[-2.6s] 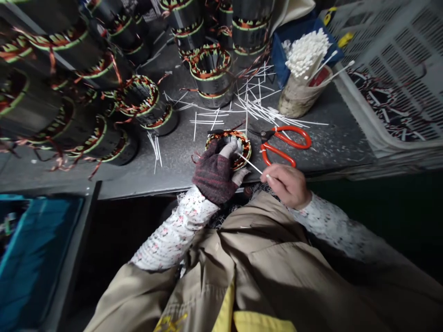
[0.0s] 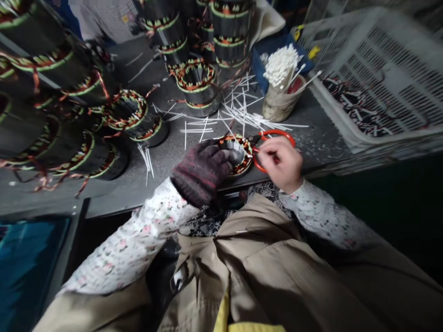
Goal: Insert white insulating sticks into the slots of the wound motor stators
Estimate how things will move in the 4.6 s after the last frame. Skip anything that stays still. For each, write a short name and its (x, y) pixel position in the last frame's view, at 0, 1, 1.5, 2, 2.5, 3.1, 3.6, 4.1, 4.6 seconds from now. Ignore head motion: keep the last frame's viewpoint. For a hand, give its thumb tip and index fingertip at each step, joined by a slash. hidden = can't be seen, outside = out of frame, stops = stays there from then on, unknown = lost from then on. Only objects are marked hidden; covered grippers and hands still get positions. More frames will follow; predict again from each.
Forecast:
wound motor stator: (232, 156) (224, 154) stops
white insulating stick: (244, 122) (223, 113) (221, 114) stops
white insulating stick: hidden (252, 157) (253, 180) (247, 175) (263, 189) (264, 192) (255, 186) (243, 172) (240, 170)
left hand: (227, 173)/(232, 168) (240, 173)/(231, 170) (238, 171)/(231, 161) (238, 172)/(231, 160) (238, 173)/(232, 160) (241, 174)/(230, 145) (240, 173)/(229, 146) (236, 171)/(226, 144) (234, 167)/(236, 161)
right hand: (261, 150)/(259, 151) (268, 195)/(259, 195) (279, 205)/(270, 210) (267, 184)/(261, 194) (253, 186)/(255, 179) (246, 179)/(259, 188) (234, 175)/(243, 175) (233, 173)/(245, 170) (242, 172)/(243, 180)

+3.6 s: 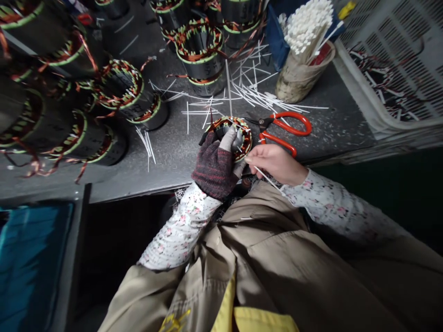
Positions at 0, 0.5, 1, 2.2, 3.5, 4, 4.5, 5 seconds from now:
wound motor stator: (230, 141) (229, 143) (228, 142) (233, 140) (226, 147) (216, 143) (84, 49) (88, 61)
red-handled scissors: (276, 129) (276, 129) (276, 129) (276, 129) (290, 152) (273, 138) (277, 127) (277, 127)
white insulating stick: (229, 89) (231, 88) (228, 89) (241, 93) hidden hidden hidden hidden
white insulating stick: (264, 176) (252, 160) (250, 158) (228, 129) (229, 172) hidden hidden hidden
left hand: (248, 161)/(240, 130) (244, 160)/(235, 128) (242, 154)/(244, 149) (251, 163)/(241, 161) (243, 172)/(234, 153) (245, 168)/(229, 160) (138, 78)/(103, 84) (222, 71)/(213, 55)
right hand: (241, 163)/(251, 163) (241, 162)/(253, 158) (253, 161)/(252, 169) (252, 106)/(250, 130) (279, 154)/(266, 140) (269, 145)/(267, 120) (271, 136)/(269, 130) (271, 135)/(268, 131)

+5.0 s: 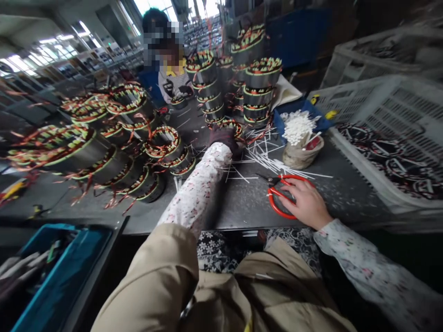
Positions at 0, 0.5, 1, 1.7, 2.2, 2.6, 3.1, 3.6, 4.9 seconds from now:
wound motor stator: (227, 132) (231, 158) (237, 197) (240, 193) (239, 194) (240, 196) (239, 195) (239, 195) (247, 196)
white insulating stick: hidden hidden (312, 137) (260, 172) (266, 222) (254, 208) (253, 210) (255, 210) (286, 191)
right hand: (281, 193)/(280, 188) (281, 193)/(280, 188) (311, 127)/(316, 130) (262, 195)/(255, 193) (284, 239)/(285, 249) (255, 205)/(255, 210) (257, 205)/(260, 213) (254, 205)/(260, 214) (252, 215)/(253, 215)

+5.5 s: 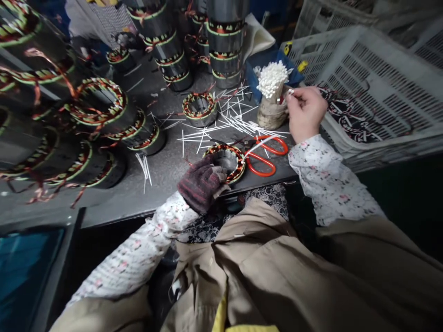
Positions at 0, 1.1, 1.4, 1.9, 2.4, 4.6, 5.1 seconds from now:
white insulating stick: (259, 145) (246, 127) (245, 127) (247, 126) (259, 111) (245, 128) (245, 128)
white insulating stick: (287, 94) (237, 174) (231, 175) (240, 173) (224, 154) (220, 117) (221, 116)
left hand: (228, 183)/(227, 178) (226, 172)/(227, 158) (229, 173)/(232, 167) (230, 174)/(228, 169) (244, 179)/(244, 175) (231, 177)/(223, 152) (234, 175)/(235, 171)
right hand: (285, 89)/(285, 96) (239, 175)/(238, 182) (237, 173)/(238, 181) (241, 180)/(246, 191) (232, 140)/(234, 151) (238, 175)/(237, 181) (237, 175)/(241, 183)

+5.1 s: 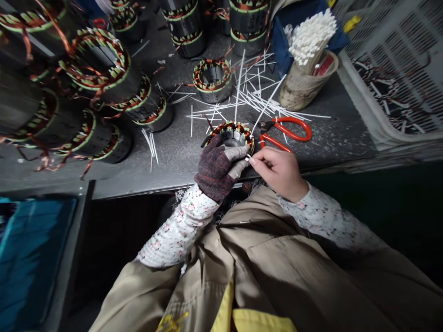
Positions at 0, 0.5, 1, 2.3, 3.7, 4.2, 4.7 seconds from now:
wound motor stator: (231, 145) (231, 144) (233, 143) (224, 152) (150, 113) outside (65, 36)
red-handled scissors: (278, 131) (278, 131) (278, 131) (275, 154) (270, 135) stops
white insulating stick: (268, 103) (268, 104) (272, 102) (258, 125) hidden hidden hidden
white insulating stick: (239, 86) (239, 85) (242, 84) (239, 100) hidden hidden hidden
white insulating stick: (248, 158) (250, 161) (265, 159) (235, 162) hidden hidden hidden
left hand: (247, 160)/(248, 155) (247, 160)/(248, 156) (248, 163)/(247, 153) (236, 179)/(224, 164) (142, 117)/(160, 113) (139, 34)/(107, 16) unknown
right hand: (250, 159)/(254, 169) (252, 161)/(256, 170) (266, 160)/(268, 177) (258, 149)/(257, 132) (268, 146)/(265, 132) (268, 146)/(267, 137) (268, 146)/(265, 137)

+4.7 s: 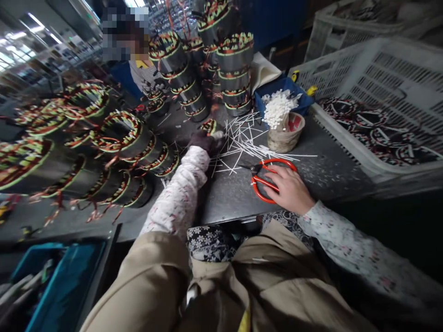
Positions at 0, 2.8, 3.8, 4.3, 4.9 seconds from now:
red-handled scissors: (266, 175) (277, 167) (269, 177) stops
white insulating stick: hidden hidden (252, 215) (248, 213) (238, 205)
right hand: (265, 186)/(262, 177) (265, 178)/(265, 176) (273, 237)/(272, 245) (265, 228)/(261, 235) (241, 203)/(240, 209)

